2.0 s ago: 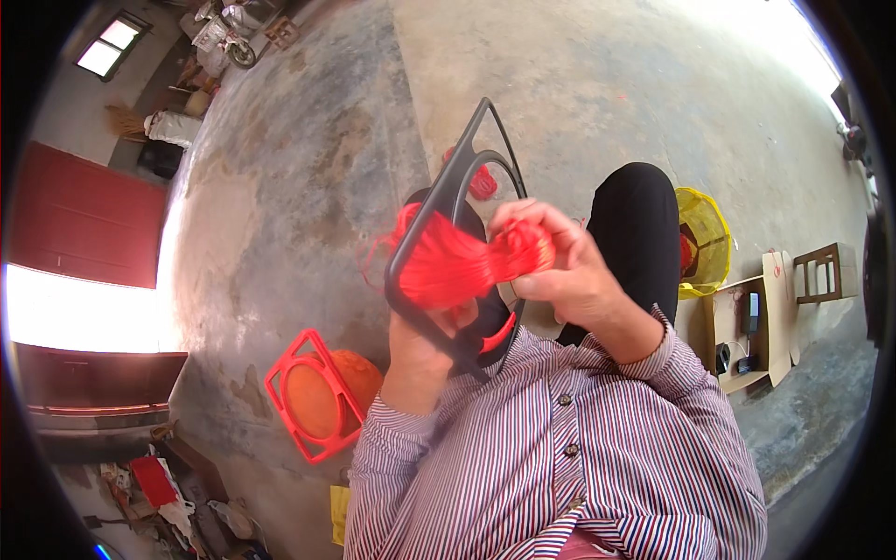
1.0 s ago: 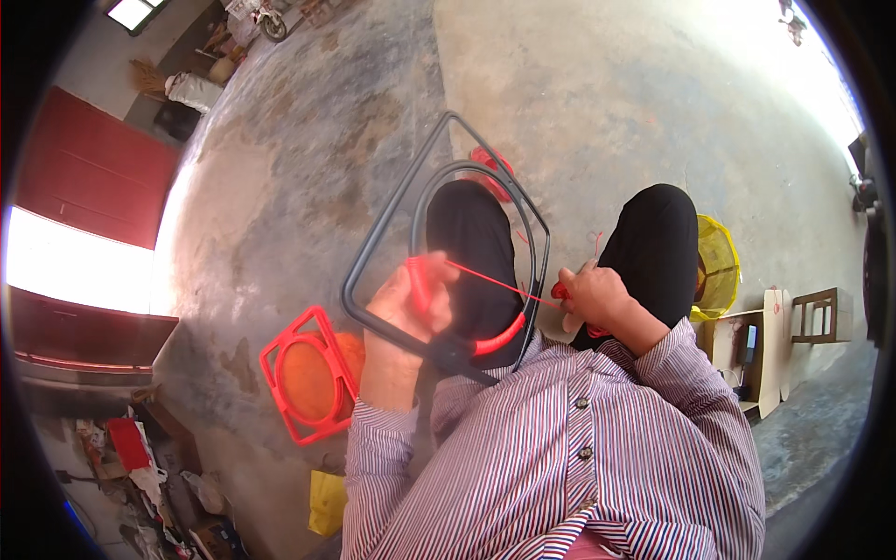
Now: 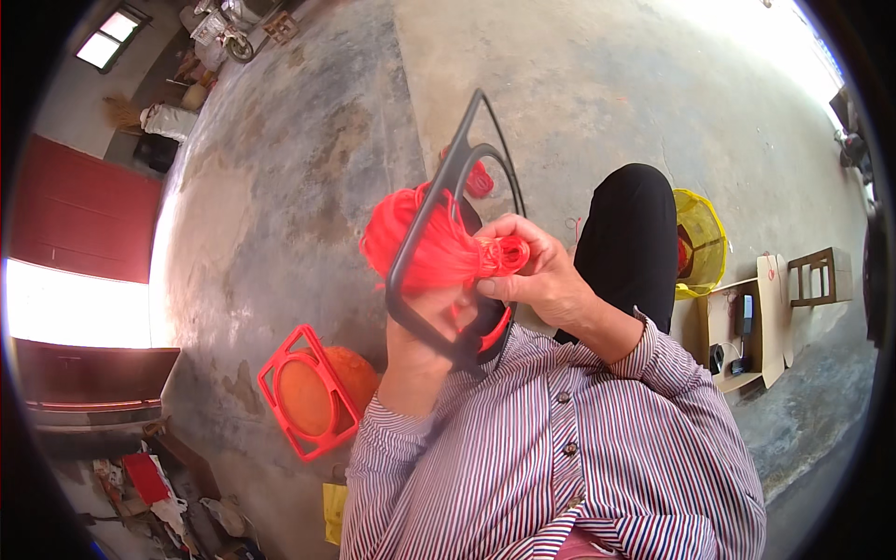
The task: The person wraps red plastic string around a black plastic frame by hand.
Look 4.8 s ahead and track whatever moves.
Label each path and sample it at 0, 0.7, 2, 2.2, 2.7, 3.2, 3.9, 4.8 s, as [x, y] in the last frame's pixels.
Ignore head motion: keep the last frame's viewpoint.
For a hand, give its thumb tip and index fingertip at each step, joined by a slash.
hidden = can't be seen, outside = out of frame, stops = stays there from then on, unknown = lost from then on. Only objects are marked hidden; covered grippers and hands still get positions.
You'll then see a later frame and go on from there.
black plastic frame: [462, 245] [428, 261] [449, 246] [426, 256] [459, 241] [480, 242] [441, 247] [500, 245]
bundle of red plastic string: [434, 245] [544, 267] [590, 183] [654, 205] [497, 253] [441, 273] [646, 199] [500, 242]
left hand: [446, 275]/[441, 239] [368, 277]/[401, 269] [393, 278]/[411, 242] [381, 282]/[385, 260] [428, 277]/[455, 245] [422, 270]/[449, 245] [369, 268]/[393, 245] [461, 282]/[483, 247]
right hand: [489, 290]/[475, 241] [524, 257]/[536, 241] [615, 167]/[590, 157] [660, 163]/[650, 165] [477, 233]/[480, 232] [491, 237]/[471, 192] [656, 141]/[628, 148] [484, 200]/[473, 197]

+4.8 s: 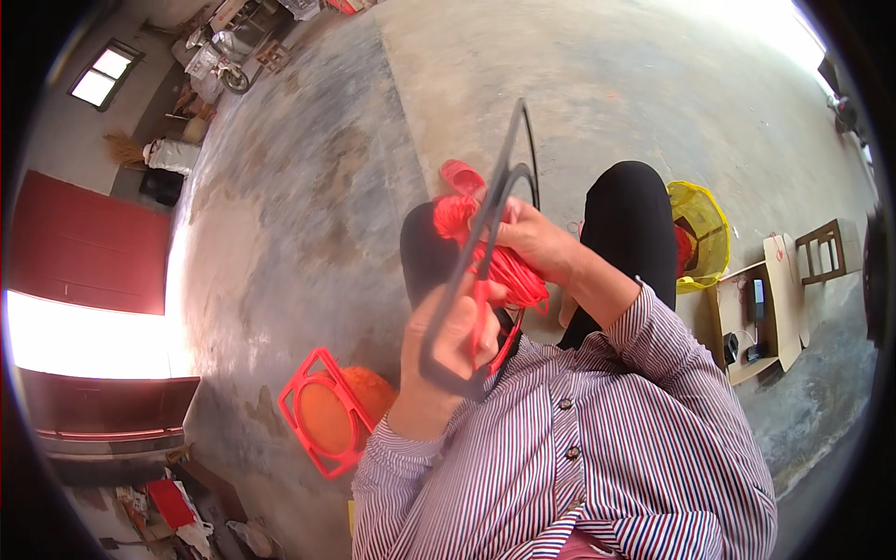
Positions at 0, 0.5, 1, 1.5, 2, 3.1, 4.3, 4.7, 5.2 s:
black plastic frame: [489, 260] [471, 261] [444, 268] [455, 263] [513, 263] [456, 258] [438, 268] [452, 261] [512, 265]
bundle of red plastic string: [493, 256] [443, 271] [577, 212] [496, 277] [463, 297] [498, 281] [570, 212] [500, 283] [462, 284]
left hand: [453, 299]/[474, 263] [417, 298]/[450, 263] [412, 304]/[415, 256] [410, 289]/[441, 268] [447, 282]/[475, 262] [415, 289]/[445, 262] [403, 299]/[400, 262] [403, 289]/[432, 262] [429, 291]/[477, 273]
right hand: [472, 217]/[463, 215] [497, 251]/[476, 227] [627, 159]/[576, 149] [478, 257]/[479, 248] [458, 240]/[437, 227] [486, 279]/[495, 239] [615, 172]/[580, 148] [486, 280]/[495, 255] [450, 238]/[434, 234]

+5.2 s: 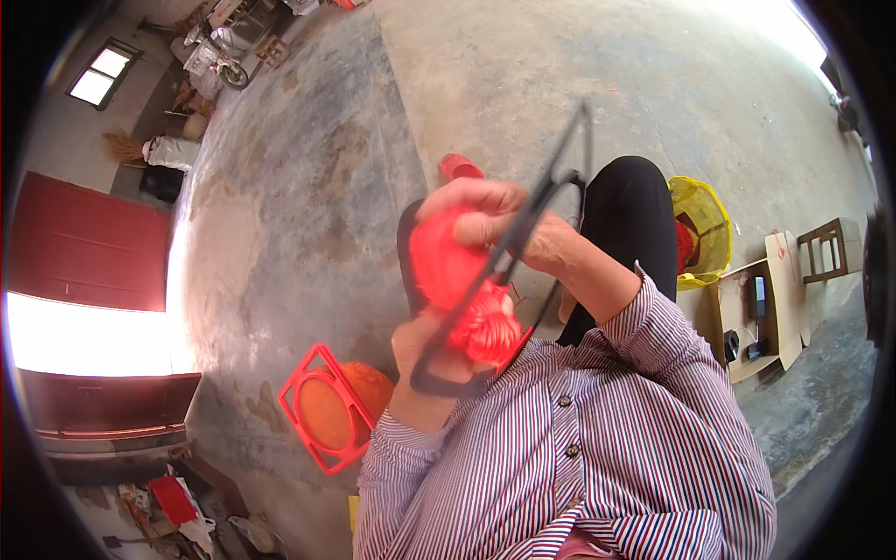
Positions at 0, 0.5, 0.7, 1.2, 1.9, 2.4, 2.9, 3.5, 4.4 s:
black plastic frame: [514, 260] [452, 256] [434, 263] [474, 252] [444, 256] [435, 261] [469, 250] [467, 252] [406, 271]
bundle of red plastic string: [462, 280] [430, 275] [549, 213] [477, 250] [424, 276] [582, 234] [519, 289] [427, 266] [612, 252]
left hand: [427, 287]/[477, 268] [439, 286]/[429, 244] [405, 299]/[401, 255] [440, 281]/[462, 248] [406, 298]/[421, 261] [399, 291]/[390, 250] [424, 286]/[452, 249] [435, 292]/[445, 253] [325, 280]/[356, 262]
right hand: [449, 232]/[433, 228] [487, 265]/[478, 214] [612, 144]/[562, 142] [451, 217]/[453, 200] [495, 311]/[468, 259] [574, 202]/[571, 182] [495, 272]/[504, 245] [491, 254]/[472, 225] [608, 195]/[587, 226]

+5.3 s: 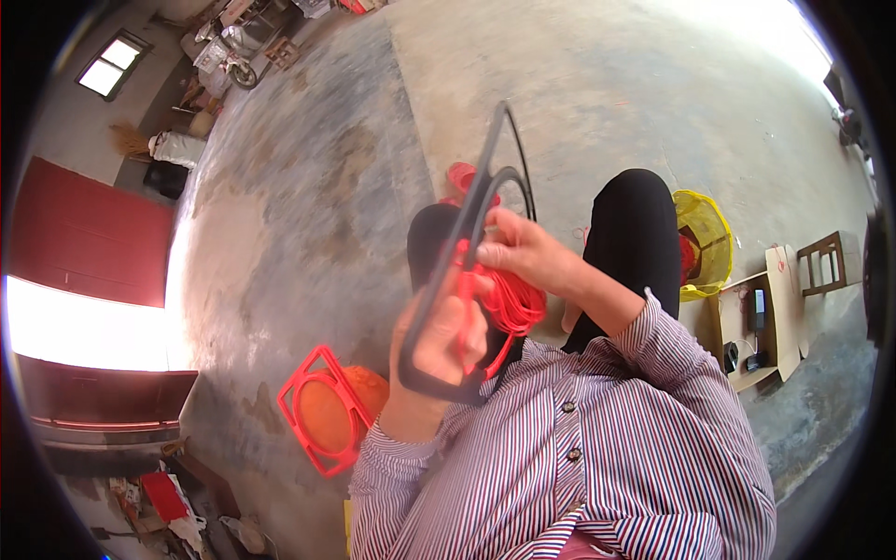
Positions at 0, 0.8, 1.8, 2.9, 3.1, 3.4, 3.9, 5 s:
black plastic frame: [475, 260] [462, 262] [514, 263] [451, 268] [462, 263] [516, 258] [461, 258] [472, 254]
bundle of red plastic string: [503, 283] [459, 259] [445, 255] [557, 250] [505, 282] [462, 242] [423, 265] [504, 271]
left hand: [447, 299]/[468, 262] [451, 294]/[444, 251] [431, 279]/[497, 287] [409, 285]/[413, 253] [423, 284]/[454, 263] [441, 279]/[498, 260] [444, 285]/[451, 253] [432, 275]/[454, 240]
right hand: [476, 250]/[475, 246] [512, 280]/[495, 229] [470, 253]/[442, 246] [556, 209]/[547, 200] [489, 263]/[492, 242] [459, 225]/[447, 220] [510, 290]/[475, 244] [476, 262]/[486, 242]

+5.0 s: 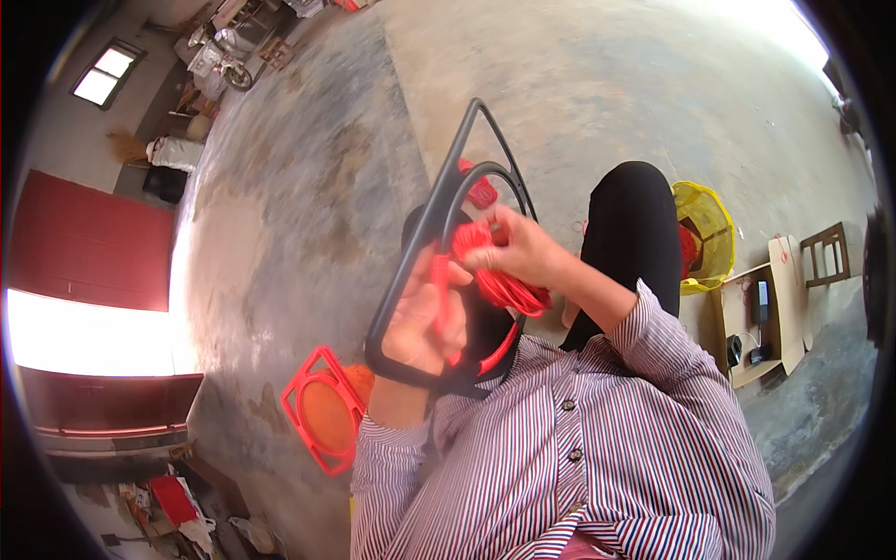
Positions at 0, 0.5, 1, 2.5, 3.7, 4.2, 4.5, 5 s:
black plastic frame: [461, 258] [495, 259] [458, 260] [451, 258] [459, 262] [538, 267] [498, 255] [461, 260]
bundle of red plastic string: [497, 270] [458, 284] [444, 270] [423, 266] [501, 270] [484, 301] [449, 271] [452, 272]
left hand: [419, 281]/[442, 243] [449, 314]/[471, 263] [426, 263]/[446, 239] [442, 292]/[441, 264] [422, 288]/[449, 253] [421, 263]/[519, 265] [445, 297]/[483, 273] [438, 306]/[436, 256]
right hand: [468, 262]/[478, 241] [462, 224]/[443, 215] [490, 257]/[498, 211] [488, 286]/[467, 243] [494, 253]/[498, 233] [476, 279]/[457, 287] [469, 203]/[453, 202] [497, 301]/[495, 246]

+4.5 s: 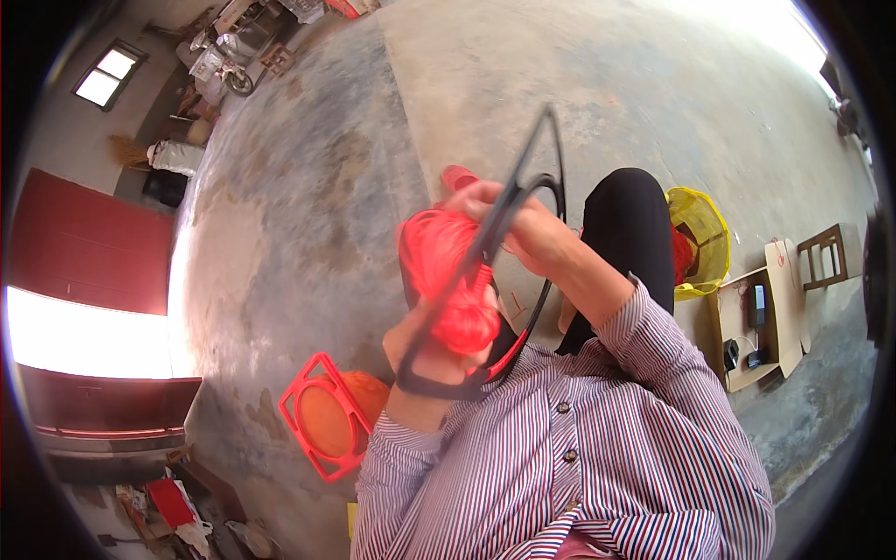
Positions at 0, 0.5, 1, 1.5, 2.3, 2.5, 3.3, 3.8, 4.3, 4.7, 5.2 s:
black plastic frame: [496, 260] [459, 265] [476, 262] [436, 268] [435, 275] [438, 278] [501, 279] [446, 276] [444, 278] [425, 283] [437, 278]
bundle of red plastic string: [448, 276] [451, 276] [451, 314] [535, 211] [487, 268] [535, 212] [439, 230] [402, 284] [505, 230] [567, 271] [526, 319]
left hand: [444, 300]/[481, 278] [436, 310]/[435, 261] [436, 295]/[440, 245] [391, 306]/[403, 246] [393, 295]/[395, 258] [390, 302]/[394, 258] [402, 288]/[487, 278] [413, 297]/[422, 258] [426, 300]/[425, 241] [367, 297]/[369, 253] [385, 294]/[407, 250]
right hand: [468, 209]/[453, 208] [495, 305]/[493, 251] [479, 366]/[462, 320] [580, 156]/[534, 162] [484, 249]/[466, 233] [562, 160]/[534, 157] [432, 210]/[421, 209] [486, 295]/[457, 260] [584, 169]/[546, 136] [542, 240]/[551, 227] [492, 311]/[492, 282]

